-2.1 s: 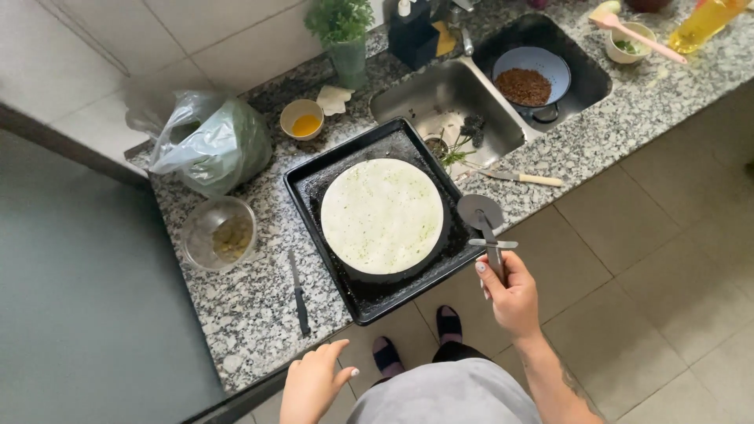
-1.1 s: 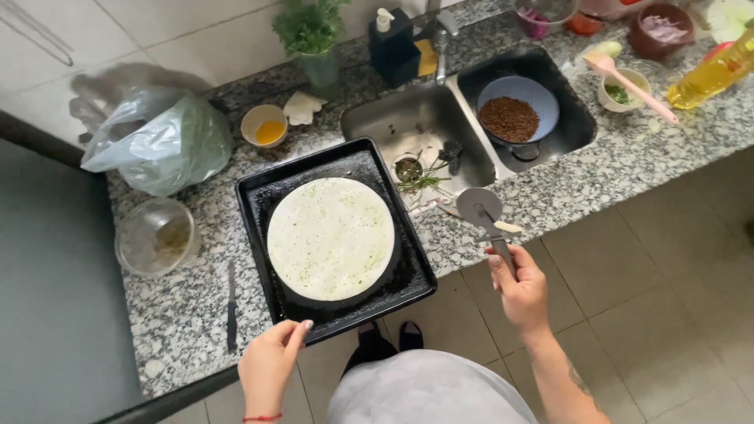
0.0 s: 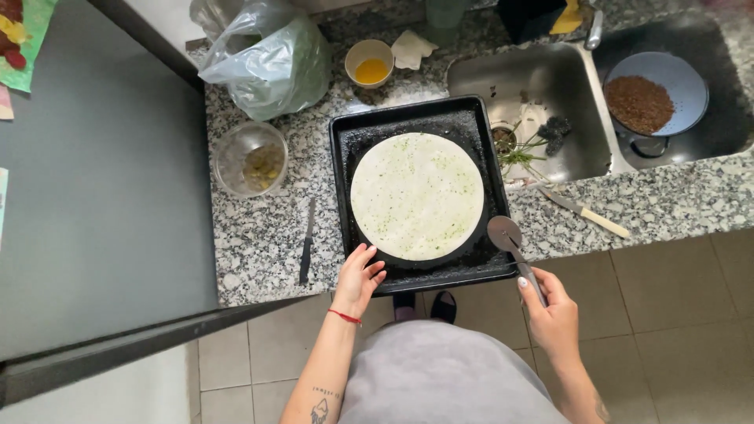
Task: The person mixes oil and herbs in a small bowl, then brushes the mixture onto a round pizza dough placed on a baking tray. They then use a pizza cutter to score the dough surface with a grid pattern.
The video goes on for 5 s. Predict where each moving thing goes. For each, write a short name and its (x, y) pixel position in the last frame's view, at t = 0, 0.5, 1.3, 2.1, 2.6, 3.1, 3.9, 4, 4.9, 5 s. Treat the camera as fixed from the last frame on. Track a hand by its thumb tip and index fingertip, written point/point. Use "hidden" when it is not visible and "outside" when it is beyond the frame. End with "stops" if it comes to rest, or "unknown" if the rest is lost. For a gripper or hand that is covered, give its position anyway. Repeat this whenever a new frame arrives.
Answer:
pizza cutter: (516, 253) (518, 260) (514, 266) (502, 265) (499, 260) (494, 263) (458, 267) (456, 267) (486, 174) (484, 170)
left hand: (374, 250)/(364, 246) (379, 247)/(374, 238) (390, 254)/(398, 256) (383, 257)/(388, 259) (348, 249)/(341, 240) (358, 254)/(347, 238) (379, 283)/(383, 281) (367, 278)/(369, 271) (355, 252)/(344, 244) (350, 258)/(339, 250)
right hand: (524, 282)/(524, 274) (526, 291)/(527, 283) (523, 295)/(523, 287) (516, 291)/(512, 286) (512, 286)/(508, 282) (506, 296)/(504, 271) (467, 303)/(463, 277) (466, 305)/(464, 280) (521, 173)/(506, 172) (518, 170)/(502, 170)

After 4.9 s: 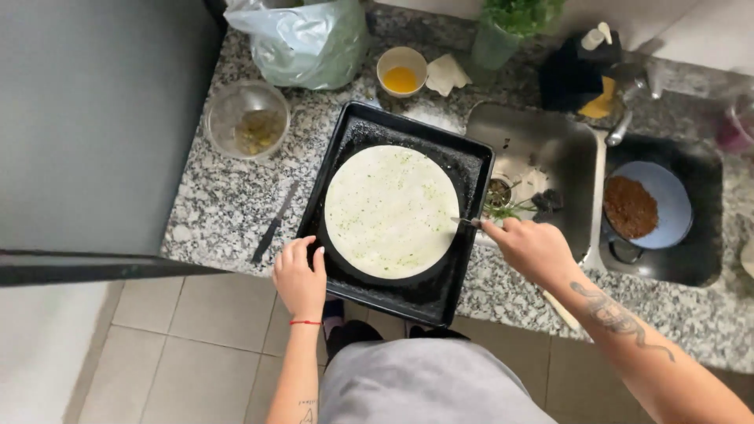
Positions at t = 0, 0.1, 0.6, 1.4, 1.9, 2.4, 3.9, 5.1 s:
pizza cutter: (474, 223) (473, 218) (464, 223) (459, 221) (461, 223) (453, 220) (402, 205) (322, 188)
left hand: (320, 249)/(312, 237) (312, 252)/(305, 241) (301, 239)/(299, 231) (299, 240)/(298, 231) (299, 240)/(297, 231) (299, 239)/(298, 230) (296, 239)/(295, 230) (291, 240)/(288, 231)
right hand: (507, 235)/(493, 228) (505, 230)/(490, 224) (487, 229)/(472, 221) (481, 228)/(471, 220) (486, 230)/(471, 222) (482, 228)/(463, 219) (431, 207)/(413, 202) (347, 193)/(330, 183)

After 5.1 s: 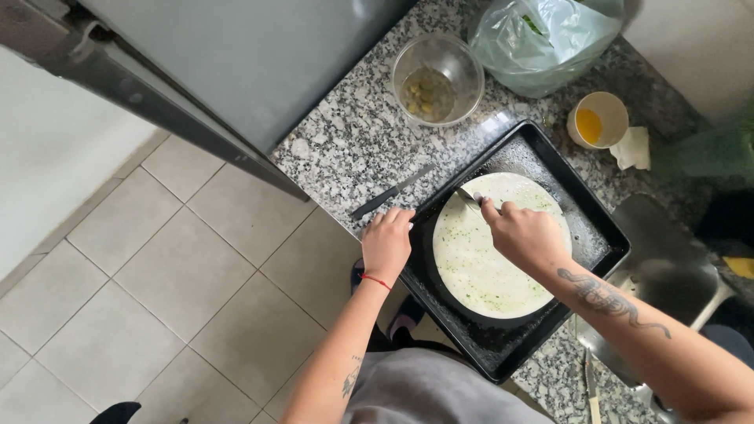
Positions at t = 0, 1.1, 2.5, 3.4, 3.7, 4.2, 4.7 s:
pizza cutter: (475, 200) (364, 175) (372, 157) stops
cream-handled knife: (593, 396) (586, 369) (480, 215) (488, 220) (582, 272) (583, 318) (584, 318)
left hand: (408, 226)/(411, 216) (366, 207)/(357, 200) (433, 215)/(456, 204) (431, 215)/(454, 203) (459, 232)/(474, 212) (516, 328)/(534, 326) (526, 360)/(541, 328)
right hand: (506, 224)/(490, 202) (609, 383)/(633, 381) (510, 249)/(494, 219) (517, 253)/(500, 225) (612, 307)/(597, 279) (609, 347)/(600, 331) (610, 347)/(602, 332)

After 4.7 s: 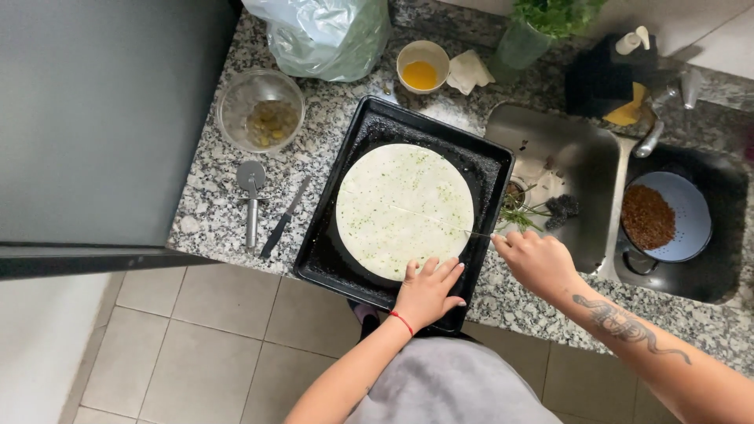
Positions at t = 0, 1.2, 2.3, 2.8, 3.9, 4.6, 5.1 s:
pizza cutter: (252, 199) (252, 199) (299, 224) (386, 296) (371, 285) (373, 278) (378, 264)
cream-handled knife: (495, 237) (549, 264) (554, 292) stops
left hand: (462, 300)/(460, 266) (405, 273)/(404, 258) (286, 258)/(284, 265) (298, 234)/(305, 221) (319, 209)/(320, 170) stops
right hand: (517, 251)/(504, 242) (565, 277)/(549, 265) (272, 294)/(294, 242) (365, 336)/(377, 320) (349, 314)/(362, 293) (345, 308)/(360, 287) (351, 288)/(365, 270)

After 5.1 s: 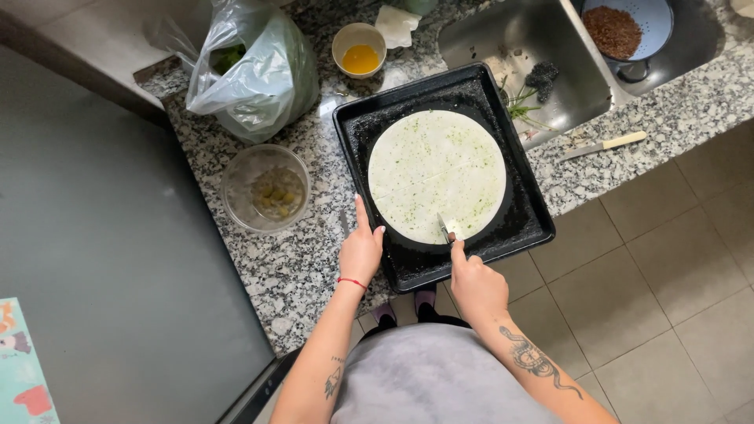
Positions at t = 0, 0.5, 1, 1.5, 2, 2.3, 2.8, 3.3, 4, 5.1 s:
pizza cutter: (450, 234) (444, 219) (435, 202) (426, 183) (409, 148) (393, 117) (490, 189) (502, 245) (490, 228) (465, 179)
right hand: (462, 267)/(460, 244) (456, 250)/(454, 230) (447, 232)/(447, 213) (440, 210)/(439, 193) (421, 172)/(422, 157) (405, 138)/(407, 129) (502, 214)/(503, 199) (512, 274)/(509, 258) (501, 255)/(498, 239) (476, 199)/(479, 203)

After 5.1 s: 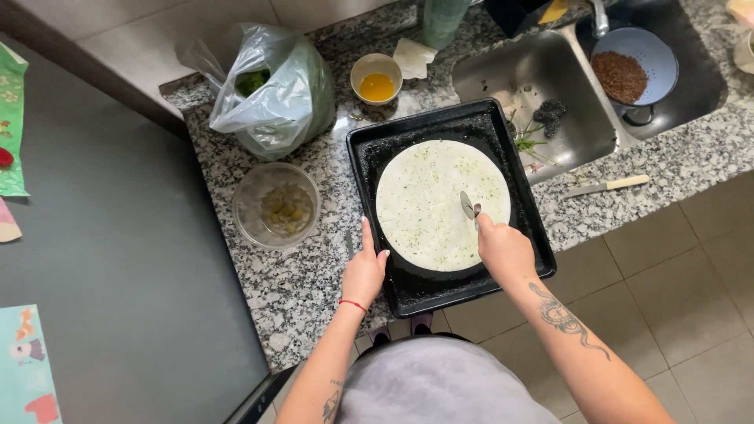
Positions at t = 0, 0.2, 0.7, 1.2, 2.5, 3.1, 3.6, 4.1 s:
pizza cutter: (474, 211) (468, 201) (452, 162) (461, 147) (505, 236) (491, 202) (473, 162) (464, 135)
right hand: (483, 231)/(486, 235) (476, 220)/(480, 226) (461, 175)/(461, 174) (470, 162)/(469, 153) (514, 256)/(515, 252) (502, 220)/(503, 225) (482, 176)/(483, 177) (472, 144)/(473, 141)

